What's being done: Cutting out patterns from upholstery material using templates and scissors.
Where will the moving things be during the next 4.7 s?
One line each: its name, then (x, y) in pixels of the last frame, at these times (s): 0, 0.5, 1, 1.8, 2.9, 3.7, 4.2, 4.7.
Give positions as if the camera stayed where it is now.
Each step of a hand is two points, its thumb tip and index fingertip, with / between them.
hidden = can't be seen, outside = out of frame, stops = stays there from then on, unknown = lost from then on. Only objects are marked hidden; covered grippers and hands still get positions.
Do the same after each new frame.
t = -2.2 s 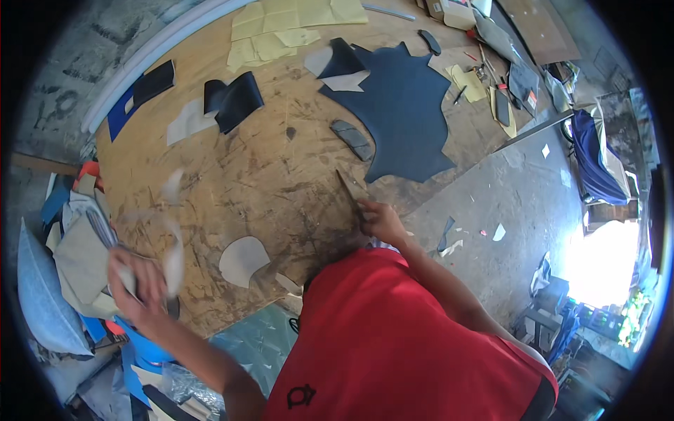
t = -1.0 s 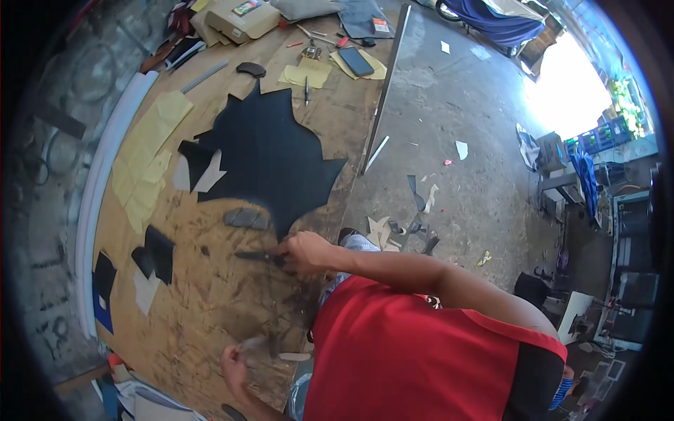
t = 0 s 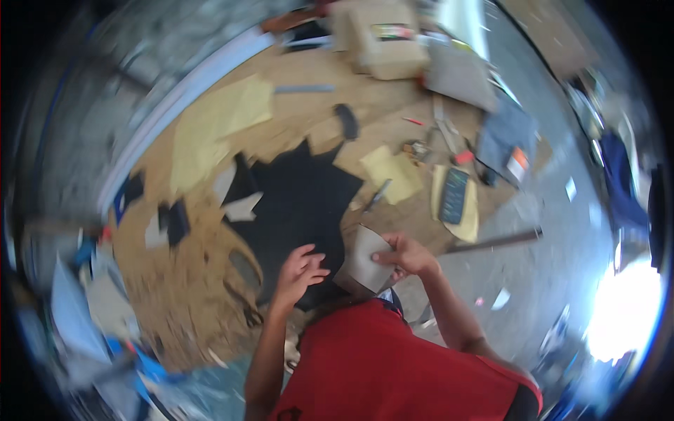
large black-handled scissors: (244, 304) (244, 304) (244, 304) (269, 279) outside outside outside outside
beige fan-shaped upholstery piece: (366, 261) (300, 322) (178, 402) (177, 411) hidden hidden hidden hidden
left hand: (315, 259)/(312, 245) (290, 315)/(291, 303) (181, 409)/(180, 405) (210, 408)/(216, 406) outside outside outside outside
right hand: (376, 261)/(373, 257) (309, 290)/(297, 287) (256, 326)/(250, 319) (285, 287)/(286, 276) outside outside outside outside

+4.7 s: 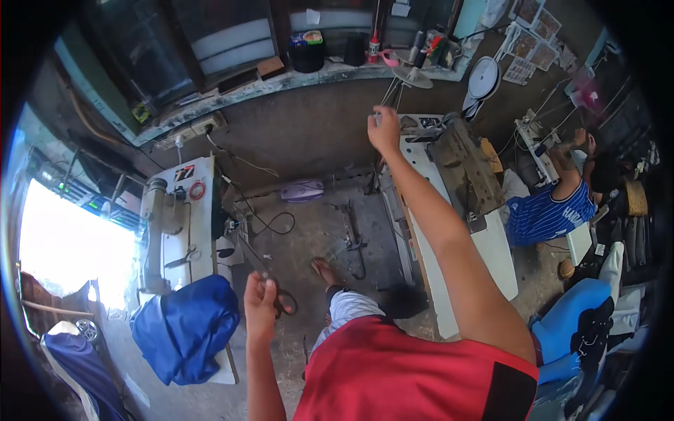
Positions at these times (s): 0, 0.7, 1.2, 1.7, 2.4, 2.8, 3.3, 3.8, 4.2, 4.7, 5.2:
large black-handled scissors: (266, 278) (252, 108) (247, 132) (257, 140) (264, 150) (262, 150) (264, 151) (234, 164) (212, 170) (189, 172) (189, 177)
small oil bottle with red nozzle: (374, 48) (385, 50) (334, 57) (276, 121) (276, 129) (275, 132) (276, 130) (264, 136) (250, 142) (227, 139) (218, 133)
left hand: (271, 284)/(272, 278) (255, 122)/(252, 114) (248, 143)/(247, 137) (256, 150)/(258, 144) (268, 156)/(266, 154) (267, 156)/(266, 154) (267, 156)/(267, 156) (235, 170)/(236, 167) (208, 180)/(213, 172) (180, 176)/(188, 173) (183, 186)/(191, 174)
right hand: (372, 117)/(376, 108) (383, 55)/(392, 56) (339, 69)/(347, 59) (294, 142)/(284, 131) (293, 145)/(288, 140) (292, 147)/(290, 144) (294, 145)/(292, 143) (283, 153)/(273, 144) (267, 161)/(256, 151) (243, 159)/(229, 146) (237, 151)/(222, 142)

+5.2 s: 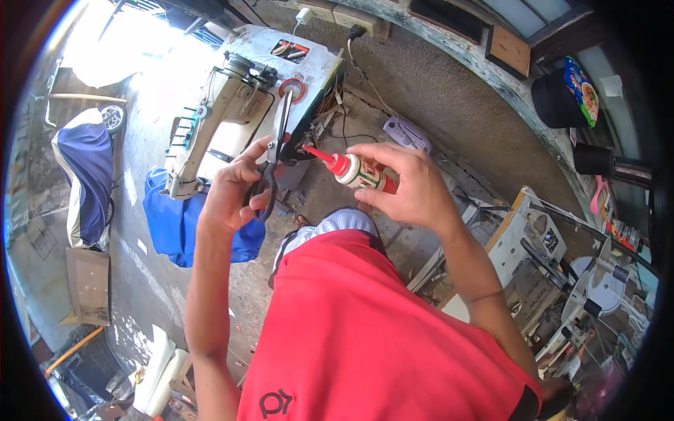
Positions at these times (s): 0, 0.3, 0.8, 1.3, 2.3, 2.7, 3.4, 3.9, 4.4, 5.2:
large black-handled scissors: (274, 154) (288, 165) (295, 170) (299, 170) (306, 171) (310, 168) (310, 163) (324, 154) (316, 154) (316, 166)
small oil bottle with red nozzle: (360, 173) (358, 163) (358, 167) (372, 168) (369, 167) (361, 162) (368, 156) (397, 157) (533, 161) (582, 136)
left hand: (255, 180)/(280, 138) (276, 189)/(304, 141) (284, 192)/(312, 135) (285, 198)/(310, 163) (315, 210)/(304, 189) (317, 206)/(306, 187) (319, 203)/(309, 183) (330, 195)/(317, 174) (317, 183)/(309, 167) (320, 197)/(309, 180)
right hand: (370, 191)/(358, 152) (377, 180)/(358, 141) (387, 182)/(363, 145) (401, 187)/(373, 147) (415, 181)/(380, 138) (410, 172)/(378, 132) (414, 166)/(385, 129) (425, 175)/(398, 131) (512, 162)/(530, 147) (569, 132)/(586, 138)

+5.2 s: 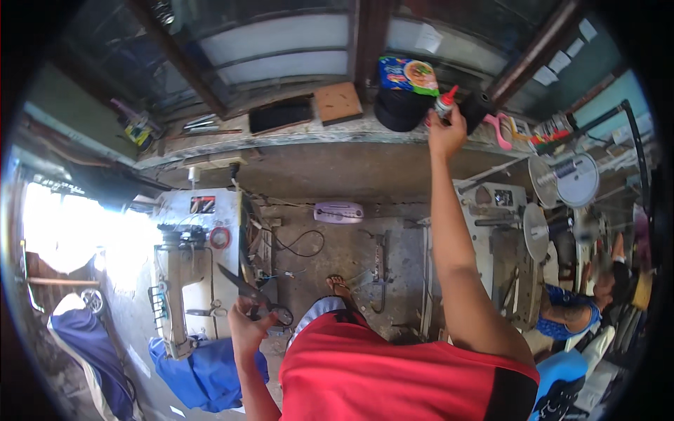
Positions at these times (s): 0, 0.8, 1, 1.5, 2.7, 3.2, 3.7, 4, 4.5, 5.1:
large black-handled scissors: (255, 296) (267, 280) (264, 292) (258, 400) outside outside outside outside outside hidden
left hand: (271, 316)/(256, 308) (279, 300)/(268, 290) (270, 312)/(260, 299) (277, 420)/(267, 404) outside outside outside outside outside unknown
right hand: (433, 113)/(450, 102) (298, 302)/(297, 292) (290, 306)/(289, 299) (283, 396)/(278, 396) outside outside outside outside outside unknown

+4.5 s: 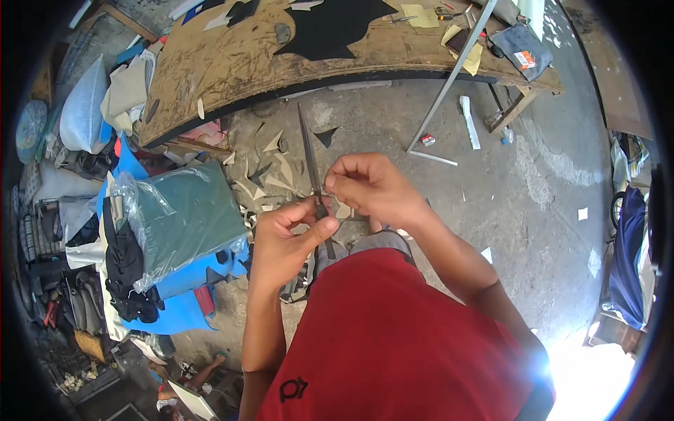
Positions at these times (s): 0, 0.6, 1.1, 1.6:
large black-handled scissors: (318, 196) (315, 134) (303, 85) (306, 46)
left hand: (331, 224)/(328, 209) (324, 152)/(332, 155) (307, 94)/(309, 95) (291, 61)/(291, 66)
right hand: (334, 185)/(335, 191) (326, 127)/(327, 127) (337, 102)/(334, 99) (300, 64)/(298, 65)

